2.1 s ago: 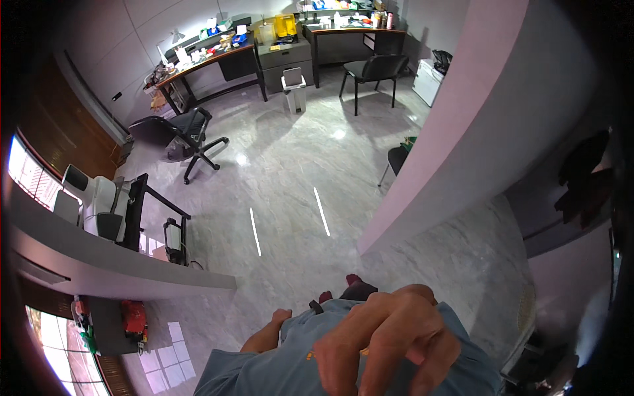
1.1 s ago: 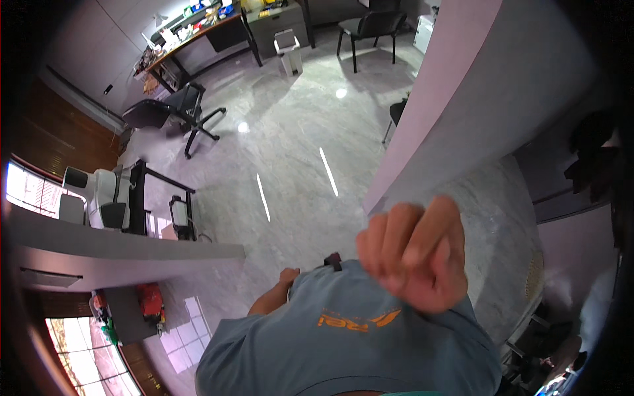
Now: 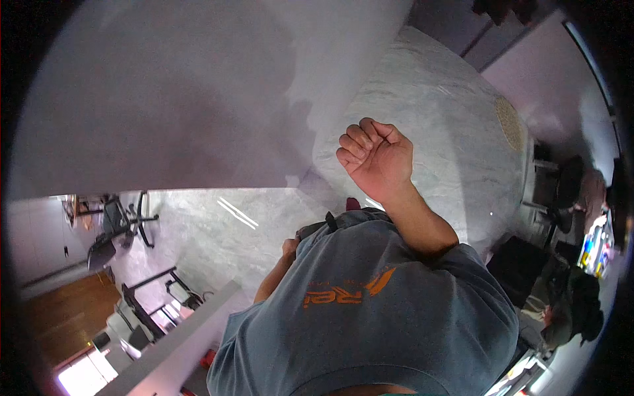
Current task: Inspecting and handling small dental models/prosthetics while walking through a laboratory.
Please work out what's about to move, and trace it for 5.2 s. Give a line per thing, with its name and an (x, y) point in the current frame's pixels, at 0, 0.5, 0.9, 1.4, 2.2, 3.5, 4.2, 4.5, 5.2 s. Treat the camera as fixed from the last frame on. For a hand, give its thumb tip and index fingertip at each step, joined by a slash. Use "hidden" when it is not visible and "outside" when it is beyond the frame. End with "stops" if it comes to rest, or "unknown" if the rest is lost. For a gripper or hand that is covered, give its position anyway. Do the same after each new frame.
left hand: (299, 234)/(295, 244) (305, 192)/(298, 199) (298, 175)/(293, 179) (309, 156)/(306, 156) (334, 149)/(326, 159) (345, 161)/(342, 174) (361, 189)/(365, 203) (359, 188)/(363, 202) (357, 185)/(363, 199)
right hand: (374, 123)/(381, 142) (424, 86)/(426, 103) (422, 70)/(424, 82) (436, 59)/(436, 66) (446, 113)/(446, 116) (454, 159)/(456, 156) (407, 90)/(408, 92) (431, 105)/(431, 107) (413, 106)/(413, 107)

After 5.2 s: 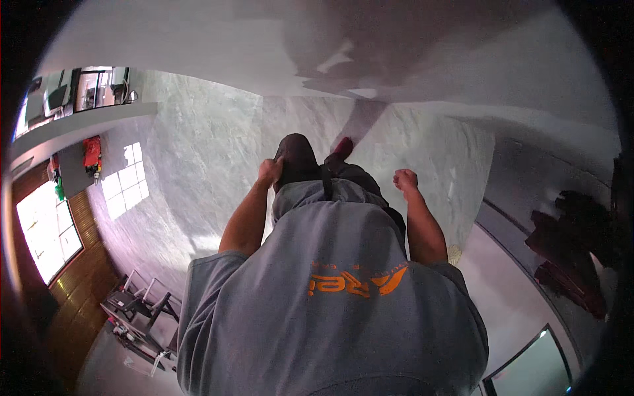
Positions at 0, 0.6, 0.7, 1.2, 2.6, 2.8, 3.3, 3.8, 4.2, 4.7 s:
left hand: (282, 156)/(275, 169) (208, 100)/(232, 118) (162, 114)/(192, 116) (148, 146)/(162, 146) (95, 115)/(108, 108) (101, 95)/(113, 91) (113, 68)/(115, 72) (97, 56)/(98, 52) (92, 55)/(100, 48) (88, 64)/(96, 61)
right hand: (396, 172)/(395, 172) (228, 122)/(235, 120) (182, 138)/(180, 130) (151, 167)/(150, 161) (102, 123)/(104, 119) (103, 109)/(104, 105) (103, 82)/(104, 78) (84, 76)/(83, 72) stops

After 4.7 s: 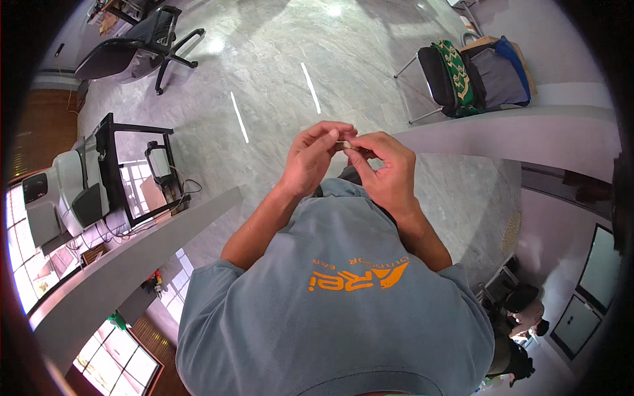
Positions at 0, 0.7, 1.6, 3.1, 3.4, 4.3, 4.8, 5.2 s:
small ivory dental bridge: (347, 145) (342, 159) (358, 155) (462, 183) (486, 190) (505, 198) (492, 182) (485, 175)
thin metal dental pin: (339, 143) (311, 160) hidden hidden hidden hidden hidden hidden
left hand: (325, 125)/(348, 125) (333, 158)/(337, 156) (352, 158)/(354, 153) (452, 183)/(458, 178) (478, 192)/(481, 185) (500, 194)/(501, 191) (485, 182)/(487, 174) (474, 176)/(478, 170)
right hand: (351, 150)/(354, 142) (345, 163)/(342, 154) (362, 160)/(361, 153) (467, 191)/(471, 184) (490, 198)/(494, 193) (505, 201)/(510, 195) (493, 185)/(504, 175) (487, 179)/(497, 169)

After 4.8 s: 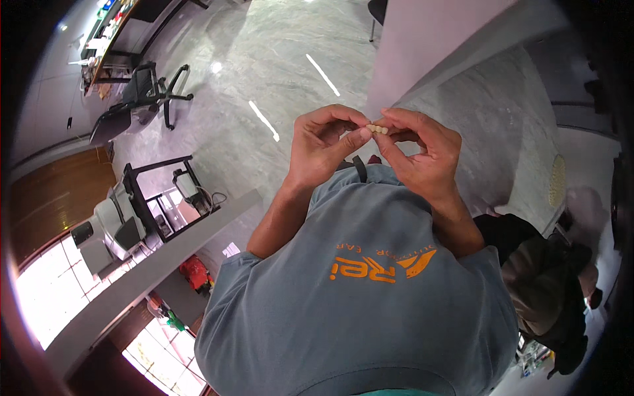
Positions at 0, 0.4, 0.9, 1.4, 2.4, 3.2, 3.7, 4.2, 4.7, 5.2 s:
small ivory dental bridge: (377, 129) (354, 125) (357, 115) (362, 115) (372, 127) (370, 130) stops
left hand: (368, 133)/(368, 120) (345, 131)/(345, 121) (347, 122)/(352, 112) (353, 121)/(359, 112) (363, 133)/(366, 121) (362, 136)/(364, 123) (357, 135)/(363, 126) (361, 138)/(368, 128) stops
right hand: (383, 132)/(386, 111) (360, 128)/(358, 109) (363, 119)/(362, 109) (369, 120)/(366, 110) (374, 133)/(375, 121) (376, 132)/(377, 123) (375, 135)/(375, 127) stops

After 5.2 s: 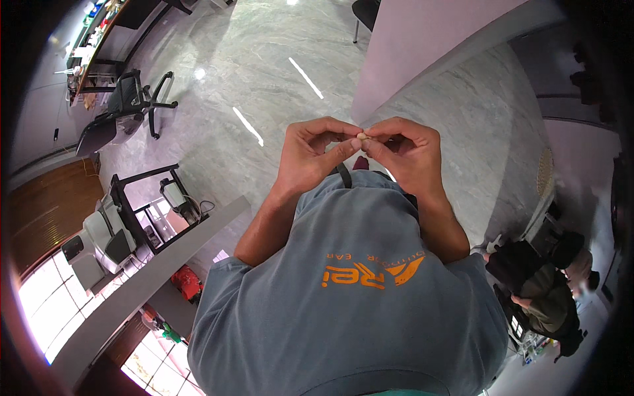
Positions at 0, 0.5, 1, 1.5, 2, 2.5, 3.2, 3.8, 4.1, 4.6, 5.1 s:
small ivory dental bridge: (362, 137) (361, 139) (361, 138) (365, 138) (371, 136) (372, 134) (363, 131) (371, 127) (375, 130) (406, 138) (441, 157)
left hand: (355, 142)/(359, 132) (352, 143)/(356, 132) (353, 142)/(357, 130) (356, 139)/(360, 131) (357, 137)/(365, 129) (360, 138)/(368, 128) (351, 135)/(360, 127) (364, 132)/(368, 121) (366, 133)/(372, 125) (398, 142)/(404, 135) (429, 160)/(439, 152)
right hand: (365, 142)/(365, 133) (366, 144)/(367, 134) (368, 142)/(369, 133) (371, 145)/(372, 135) (377, 142)/(378, 134) (378, 139)/(380, 132) (371, 138)/(372, 131) (374, 133)/(376, 125) (377, 135)/(379, 127) (411, 143)/(413, 138) (449, 161)/(446, 156)

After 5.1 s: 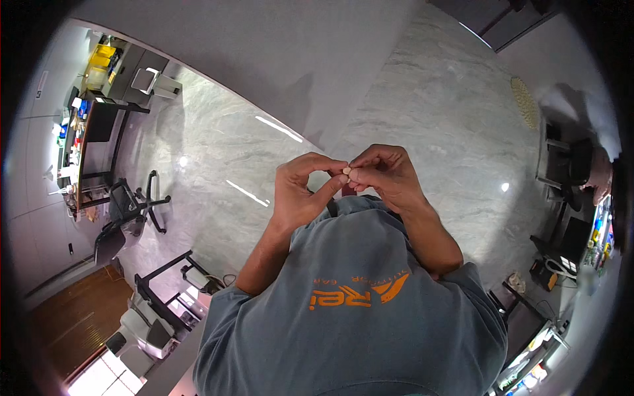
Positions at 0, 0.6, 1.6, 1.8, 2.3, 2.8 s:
small ivory dental bridge: (347, 170) (330, 180) (320, 187) (324, 187) (328, 188) (320, 192)
left hand: (340, 179)/(343, 167) (325, 184)/(326, 175) (313, 193)/(313, 182) (319, 192)/(316, 175) (321, 195)/(322, 184) (315, 197)/(315, 188)
right hand: (353, 170)/(351, 166) (335, 184)/(335, 177) (326, 193)/(318, 182) (332, 191)/(325, 183) (334, 193)/(332, 184) (327, 196)/(323, 189)

